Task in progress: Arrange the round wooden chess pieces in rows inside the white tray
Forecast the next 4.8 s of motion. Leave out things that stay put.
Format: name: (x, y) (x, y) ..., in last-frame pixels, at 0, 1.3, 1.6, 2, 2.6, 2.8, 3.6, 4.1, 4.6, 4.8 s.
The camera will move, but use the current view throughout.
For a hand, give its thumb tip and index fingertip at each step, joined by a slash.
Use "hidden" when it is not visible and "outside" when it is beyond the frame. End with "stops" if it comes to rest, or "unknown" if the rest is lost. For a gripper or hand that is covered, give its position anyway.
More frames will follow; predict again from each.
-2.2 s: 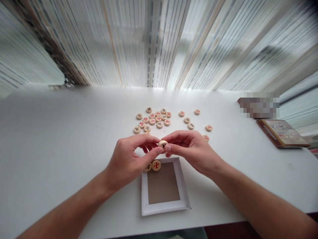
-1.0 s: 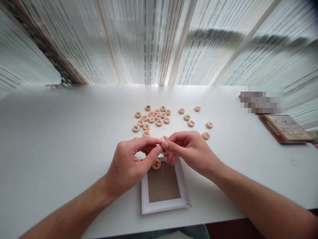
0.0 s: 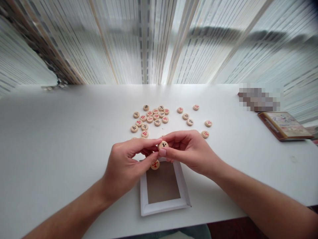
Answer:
round wooden chess piece with black 士 character: (163, 147) (163, 145) (164, 146) (165, 146) (163, 147) (162, 146) (160, 142) stops
left hand: (160, 152)/(165, 142) (162, 149)/(166, 140) (164, 151)/(168, 142) (165, 155)/(170, 142) (164, 153)/(164, 143) (164, 150)/(165, 141) (164, 152)/(159, 140) (164, 150)/(160, 138) (162, 145)/(162, 137) (163, 146)/(164, 138)
right hand: (156, 160)/(153, 147) (156, 161)/(156, 148) (155, 157)/(160, 151) (157, 156)/(163, 153) (160, 159)/(159, 154) (160, 168)/(159, 153) (158, 153)/(159, 141) (160, 148)/(154, 135) (162, 144)/(156, 135) (160, 148)/(157, 139)

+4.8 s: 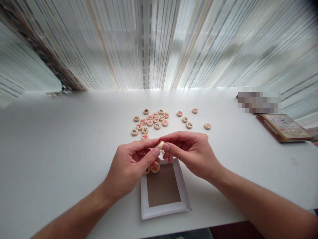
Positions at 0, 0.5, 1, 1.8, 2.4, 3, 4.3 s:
left hand: (163, 149)/(164, 141) (161, 145)/(166, 139) (164, 151)/(165, 140) (163, 158)/(166, 151) (163, 157)/(164, 148) (164, 153)/(163, 147) (159, 145)/(168, 144)
right hand: (159, 152)/(157, 142) (158, 151)/(160, 146) (160, 149)/(160, 143) (154, 159)/(163, 156) (156, 160)/(162, 155) (158, 160)/(159, 154) (160, 155)/(154, 145)

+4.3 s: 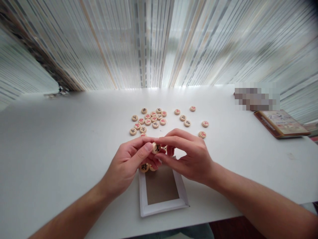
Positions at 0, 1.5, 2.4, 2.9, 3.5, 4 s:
round wooden chess piece with black 士 character: (156, 148) (163, 167) stops
left hand: (155, 144)/(165, 142) (149, 141)/(156, 151) (149, 141)/(156, 151) (149, 141)/(156, 150) (133, 127)/(139, 133) (132, 127)/(135, 131)
right hand: (157, 153)/(151, 143) (168, 171)/(171, 171) (167, 166)/(172, 169) (164, 163)/(172, 166) (177, 122)/(179, 129) (182, 114)/(183, 120)

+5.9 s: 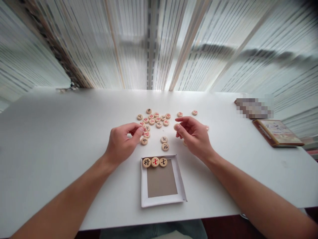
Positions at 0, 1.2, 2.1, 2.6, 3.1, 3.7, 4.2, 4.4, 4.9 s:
round wooden chess piece with black 士 character: (177, 124) (159, 145) (162, 147) (163, 143) (163, 145) (165, 147) stops
left hand: (142, 129)/(145, 134) (160, 147)/(163, 146) (163, 146)/(167, 148) (162, 148)/(166, 141) (164, 153)/(163, 141) (165, 156)/(171, 146) (163, 156)/(171, 147) (163, 155)/(170, 146) (163, 154)/(168, 145)
right hand: (173, 125)/(175, 122) (162, 147)/(161, 146) (161, 153)/(162, 147) (164, 146)/(163, 140) (164, 153)/(162, 142) (163, 151)/(164, 149) (164, 159)/(165, 147) (165, 156)/(165, 148) (164, 154)/(163, 146)

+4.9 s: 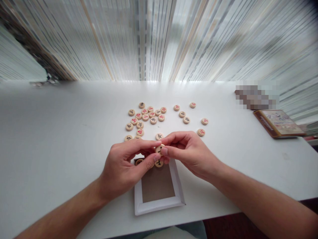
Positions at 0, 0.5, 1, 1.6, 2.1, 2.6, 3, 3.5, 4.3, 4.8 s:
round wooden chess piece with black 士 character: (160, 149) (160, 148) (160, 148) (160, 149) (161, 148) (159, 145) (160, 146) (159, 146) (157, 144) (159, 146)
left hand: (158, 156)/(163, 145) (158, 154)/(159, 143) (158, 154)/(160, 144) (158, 156)/(162, 144) (158, 156)/(160, 143) (157, 153)/(158, 141) (156, 153)/(157, 142) (156, 151)/(157, 142) (161, 151)/(158, 137) (161, 154)/(159, 139)
right hand: (158, 158)/(158, 147) (160, 158)/(159, 142) (160, 158)/(159, 146) (160, 157)/(161, 146) (161, 169)/(161, 145) (159, 156)/(156, 139) (160, 160)/(158, 139) (158, 161)/(159, 142) (158, 157)/(156, 141) (157, 153)/(161, 158)

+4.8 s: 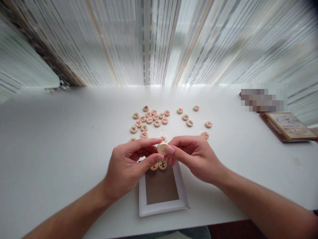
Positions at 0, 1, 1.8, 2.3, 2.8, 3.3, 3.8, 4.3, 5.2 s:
round wooden chess piece with black 士 character: (163, 149) (165, 154) (167, 157) (165, 154) (164, 150) (161, 151) (164, 152) (167, 163) (170, 164)
left hand: (165, 156)/(163, 141) (165, 160)/(168, 147) (166, 163)/(171, 154) (165, 161)/(170, 148) (162, 146)/(168, 147) (166, 154)/(164, 143) (169, 156)/(167, 147) (150, 137)/(154, 139) (151, 140)/(157, 143)
right hand: (162, 155)/(165, 160) (162, 157)/(168, 161) (160, 166)/(170, 169) (163, 156)/(165, 158) (166, 156)/(162, 155) (165, 157)/(161, 150) (166, 159)/(160, 153) (166, 167)/(168, 164) (167, 167)/(166, 166)

